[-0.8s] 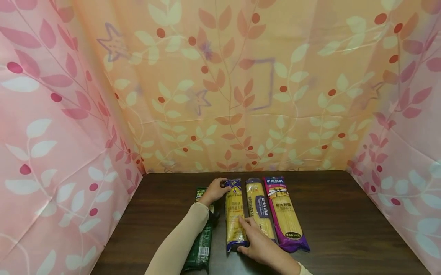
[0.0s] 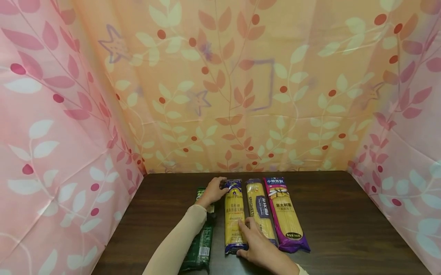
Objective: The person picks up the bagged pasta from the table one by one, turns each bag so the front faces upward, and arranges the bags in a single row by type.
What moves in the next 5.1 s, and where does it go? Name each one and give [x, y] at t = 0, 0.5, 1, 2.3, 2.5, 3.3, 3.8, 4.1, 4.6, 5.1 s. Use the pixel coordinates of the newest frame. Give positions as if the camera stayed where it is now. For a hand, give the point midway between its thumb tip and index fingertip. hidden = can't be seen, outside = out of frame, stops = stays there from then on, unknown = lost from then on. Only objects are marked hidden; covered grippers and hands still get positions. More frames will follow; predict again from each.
green pasta bag with red label: [202, 234] [202, 234] [202, 234] [201, 229] [201, 229] [202, 229] [201, 230] [201, 227] [205, 221] [211, 217]
left hand: [227, 185] [219, 189] [211, 193] [212, 196] [212, 196] [212, 194] [212, 193] [210, 188] [209, 181] [209, 178]
right hand: [235, 239] [223, 245] [212, 251] [203, 250] [203, 250] [202, 253] [200, 251] [201, 245] [207, 238] [217, 235]

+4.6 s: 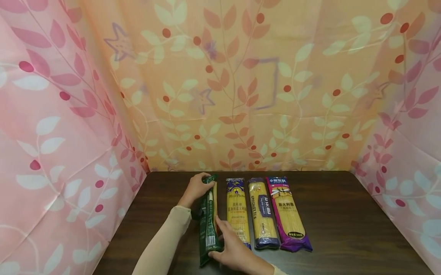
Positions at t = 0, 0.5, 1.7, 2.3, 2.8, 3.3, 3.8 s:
green pasta bag with red label: [208, 219] [214, 215] [218, 206] [220, 205] [220, 207] [219, 210] [217, 211]
left hand: [212, 180] [212, 176] [211, 171] [210, 169] [211, 171] stops
right hand: [210, 235] [219, 233] [222, 229] [224, 227] [224, 226] [219, 227] [215, 229]

